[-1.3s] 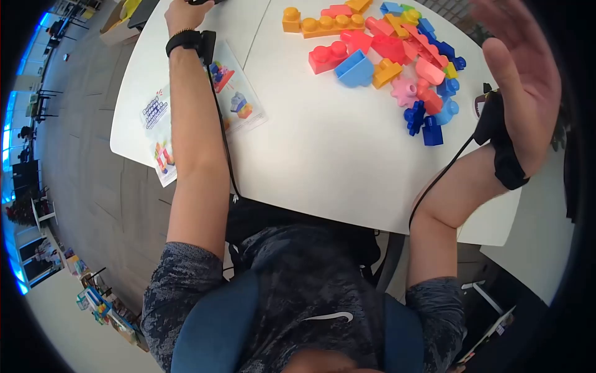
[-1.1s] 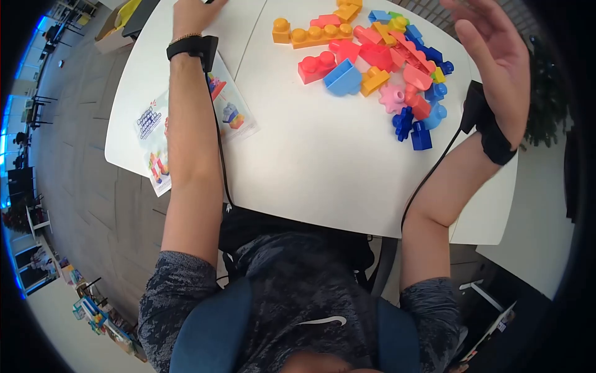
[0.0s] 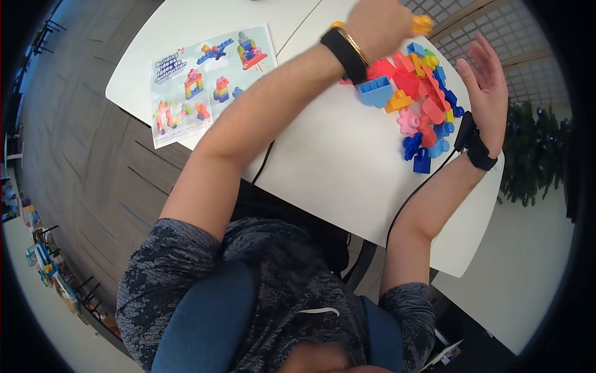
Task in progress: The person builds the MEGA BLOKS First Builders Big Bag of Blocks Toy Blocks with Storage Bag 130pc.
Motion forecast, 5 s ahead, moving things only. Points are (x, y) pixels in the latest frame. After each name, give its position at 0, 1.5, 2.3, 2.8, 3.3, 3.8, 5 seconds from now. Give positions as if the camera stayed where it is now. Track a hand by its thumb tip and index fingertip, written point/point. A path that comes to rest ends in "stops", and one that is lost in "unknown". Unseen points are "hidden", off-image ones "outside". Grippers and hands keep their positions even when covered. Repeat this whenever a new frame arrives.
long orange four-stud block: (396, 26) (359, 129) (362, 137) (362, 137) (365, 137) (362, 132) (358, 128)
red two-stud block: (358, 74) (358, 74) (355, 105) (347, 160) (352, 153) (354, 142) (353, 143)
left hand: (403, 29)/(391, 23) (336, 124)/(340, 105) (336, 109)/(340, 86) (325, 162)/(333, 139) (334, 151)/(357, 106) (336, 141)/(349, 114) (302, 172)/(305, 122)
right hand: (459, 56)/(470, 37) (370, 148)/(382, 132) (383, 144)/(397, 124) (357, 171)/(366, 157) (362, 165)/(380, 136) (362, 157)/(379, 121) (357, 161)/(374, 137)

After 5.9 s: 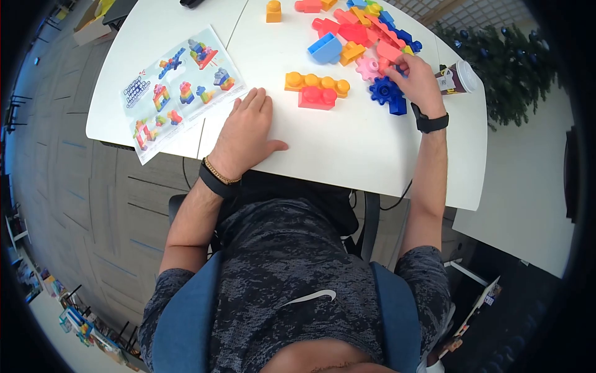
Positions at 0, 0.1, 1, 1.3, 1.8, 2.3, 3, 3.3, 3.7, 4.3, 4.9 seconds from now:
red sloped block: (354, 34) (354, 34) (362, 26) (287, 86) (252, 91) (230, 105) (204, 86) (234, 87) (273, 100) stops
red sloped block: (325, 27) (325, 27) (325, 27) (325, 27) (325, 27) (348, 14) (415, 86) (391, 92) (356, 103) (353, 112) (351, 112)
left hand: (279, 140)/(267, 95) (280, 141)/(268, 95) (282, 144)/(271, 100) (295, 113)/(282, 75) (257, 103)/(250, 73) (213, 86)/(223, 85) (181, 80)/(220, 65) (218, 83)/(242, 68) (273, 110)/(277, 86) (276, 117)/(277, 86) (294, 141)/(291, 101)
right hand: (386, 68)/(397, 62) (384, 71)/(395, 64) (361, 36)/(367, 30) (299, 114)/(307, 92) (319, 20)/(337, 10) (334, 2)/(341, 3) (424, 77)/(397, 63) (410, 87)/(387, 69) (354, 115)/(358, 92) (351, 121)/(358, 100) (353, 115)/(357, 103)

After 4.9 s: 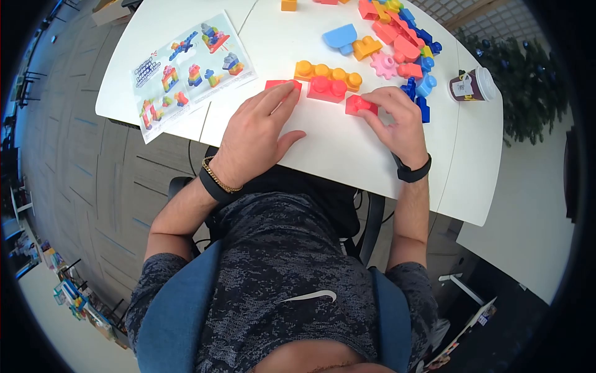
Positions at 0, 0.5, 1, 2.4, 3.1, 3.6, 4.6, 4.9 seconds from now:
red sloped block: (282, 90) (292, 85) (295, 85) stops
coral single-stud block: hidden hidden hidden outside (332, 0) (316, 15) (312, 57) (314, 62)
coral single-stud block: (385, 32) (385, 32) (385, 32) (385, 32) (385, 32) (373, 26) (331, 58) (332, 62)
coral single-stud block: (410, 70) (410, 70) (410, 70) (405, 49) (402, 46) (388, 49) (351, 61) (352, 62)
left hand: (298, 131)/(297, 89) (305, 127)/(307, 86) (311, 125)/(311, 85) outside (330, 2)/outside (310, 7)/(317, 7) (313, 63)/(330, 36) (305, 69)/(329, 45)
right hand: (363, 110)/(367, 97) (360, 105)/(368, 95) (357, 102)/(366, 92) (403, 68)/(413, 60) (408, 24)/(411, 22) (375, 33)/(385, 23) (336, 69)/(340, 50) (344, 74)/(344, 51)

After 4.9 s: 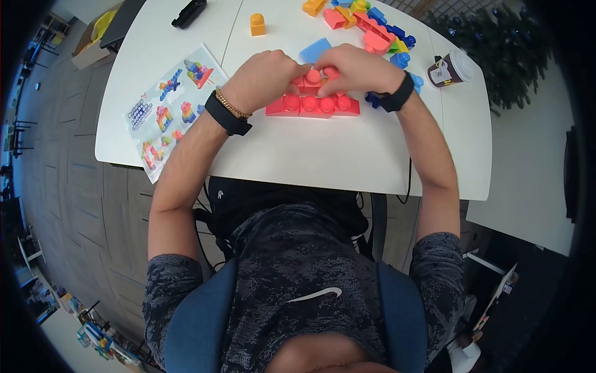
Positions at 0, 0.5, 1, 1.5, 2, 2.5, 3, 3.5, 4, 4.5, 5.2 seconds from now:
long orange four-stud block: (315, 89) (315, 89) (315, 89) (315, 89) (329, 94) hidden hidden hidden hidden hidden hidden
red two-stud block: (318, 106) (318, 106) (318, 106) (311, 118) (316, 111) (322, 111) (323, 102) stops
red sloped block: (283, 106) (283, 106) (283, 106) (283, 106) hidden hidden hidden (294, 102) (292, 102) stops
coral single-stud block: (296, 82) (299, 81) (295, 82) (295, 82) (315, 84) (315, 87) (314, 83) (300, 84) (297, 83) stops
coral single-stud block: (313, 80) (316, 81) (330, 84) (330, 84) (330, 84) (330, 84) (330, 84) (315, 82) stops
coral single-stud block: (331, 76) (331, 80) (330, 82) (330, 82) (339, 84) (347, 87) (346, 83) (332, 82) stops
coral single-stud block: (334, 19) (334, 19) (334, 19) (337, 19) (353, 81) (362, 84) (355, 83) (348, 82) stops
left hand: (289, 90)/(307, 63) (301, 84)/(308, 70) (295, 71)/(289, 54) (299, 115)/(303, 56) (310, 117)/(320, 61) (314, 113)/(318, 71) (311, 108)/(320, 68) (296, 110)/(321, 59) (290, 108)/(318, 59) (293, 114)/(317, 56) (291, 69)/(291, 51)
right hand: (325, 89)/(322, 66) (323, 90)/(315, 64) (339, 40)/(339, 28) (331, 19)/(338, 7) (353, 90)/(354, 69) (347, 97)/(344, 76) (349, 114)/(350, 67) (343, 117)/(346, 66) (348, 116)/(349, 69) (350, 113)/(352, 68) (378, 29)/(387, 25)

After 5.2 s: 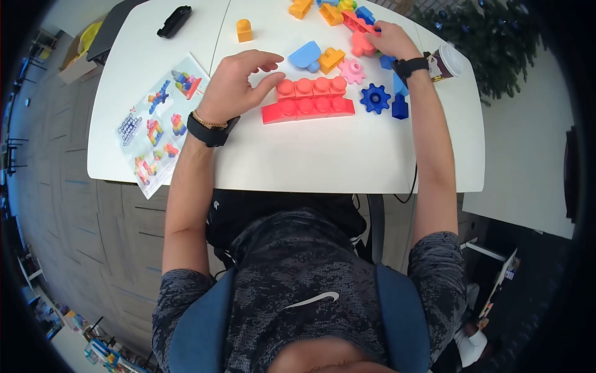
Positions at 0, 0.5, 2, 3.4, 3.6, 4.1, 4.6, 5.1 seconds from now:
long coral four-stud block: (360, 24) (365, 21) (328, 90) (318, 100) (317, 100) (317, 101) (316, 108) (316, 108)
left hand: (281, 76)/(280, 57) (281, 115)/(287, 65) (295, 101)/(302, 71) (292, 95)/(299, 81) (291, 97)/(299, 81) (291, 98)/(299, 81) (292, 85)/(298, 70) (284, 73)/(286, 71)
right hand: (366, 28)/(375, 24) (373, 26)/(383, 30) (350, 101)/(349, 78) (344, 90)/(334, 73) (344, 90)/(333, 74) (341, 93)/(334, 75) (349, 76)/(344, 58) (346, 60)/(335, 50)

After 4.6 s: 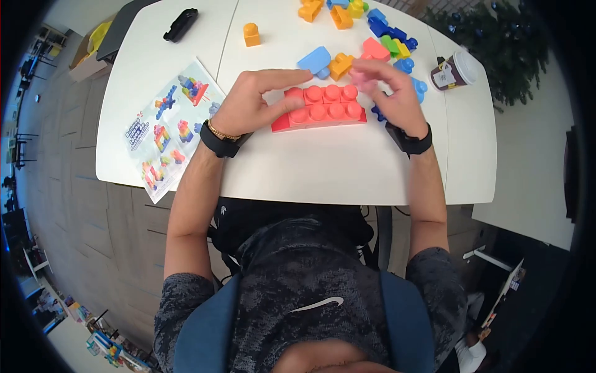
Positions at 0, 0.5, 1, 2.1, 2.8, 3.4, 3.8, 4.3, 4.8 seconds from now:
orange two-stud block: (341, 66) (341, 69) (318, 84) (308, 99) (318, 101) (317, 103) stops
orange two-stud block: (341, 17) (341, 17) (341, 17) (345, 34) (343, 101) (337, 103) stops
left hand: (299, 96)/(306, 79) (292, 83)/(293, 80) (300, 93)/(312, 46) (305, 108)/(318, 67) (318, 118)/(319, 77) (318, 120)/(317, 79) (314, 122)/(315, 80) (317, 134)/(314, 79) (314, 126)/(306, 74)
right hand: (360, 85)/(355, 66) (357, 66)/(346, 56) (339, 75)/(345, 70) (349, 46)/(343, 19) (355, 107)/(352, 85) (343, 114)/(339, 88) (302, 66)/(297, 41) (265, 41)/(258, 24) (315, 5)/outside

